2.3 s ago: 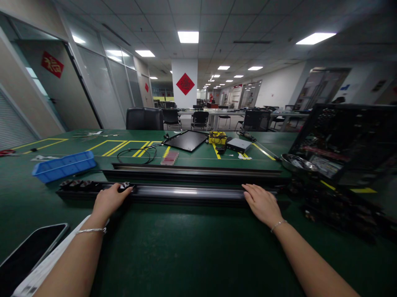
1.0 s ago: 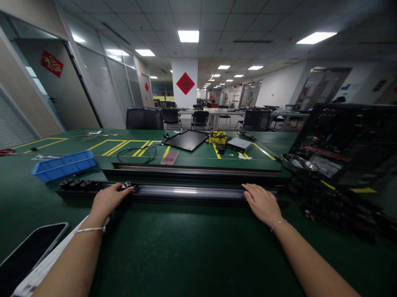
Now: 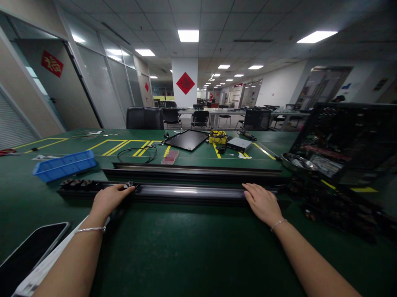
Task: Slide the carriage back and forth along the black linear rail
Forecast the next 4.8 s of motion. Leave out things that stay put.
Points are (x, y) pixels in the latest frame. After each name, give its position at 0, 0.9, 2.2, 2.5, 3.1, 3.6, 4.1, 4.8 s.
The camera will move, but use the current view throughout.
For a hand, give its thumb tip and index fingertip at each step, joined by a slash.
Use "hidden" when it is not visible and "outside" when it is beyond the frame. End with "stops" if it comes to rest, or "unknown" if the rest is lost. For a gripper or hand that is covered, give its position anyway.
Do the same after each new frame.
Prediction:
left hand: (133, 186)/(126, 189) (134, 186)/(127, 190) (136, 187)/(129, 189) (136, 187)/(129, 190) (137, 187)/(129, 188) (137, 185)/(130, 188) (138, 186)/(132, 189) (141, 187)/(130, 189)

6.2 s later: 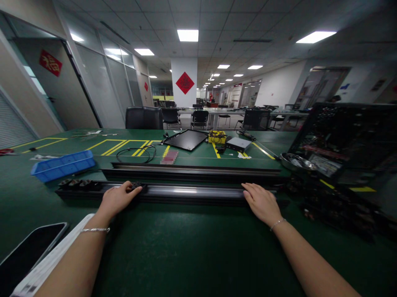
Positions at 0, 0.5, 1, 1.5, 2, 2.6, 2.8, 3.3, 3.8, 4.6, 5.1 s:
black rail carriage block: (137, 188) (139, 188) (145, 188) (145, 188) (144, 188) (145, 188) (145, 188) (146, 188) (148, 188) stops
left hand: (141, 187)/(133, 191) (141, 187)/(134, 192) (144, 189)/(140, 191) (145, 190)/(140, 190) (145, 191)/(140, 191) (145, 190)/(139, 191) (145, 190)/(140, 191) (144, 190)/(140, 190) (144, 191)/(142, 191) (147, 198)/(143, 180) (148, 199)/(146, 181)

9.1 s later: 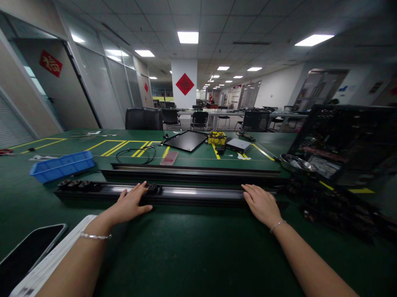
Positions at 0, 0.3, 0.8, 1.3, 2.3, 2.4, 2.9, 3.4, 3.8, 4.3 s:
black rail carriage block: (154, 190) (155, 190) (156, 190) (156, 190) (157, 190) (157, 190) (158, 189) (158, 190) (159, 190) (162, 190)

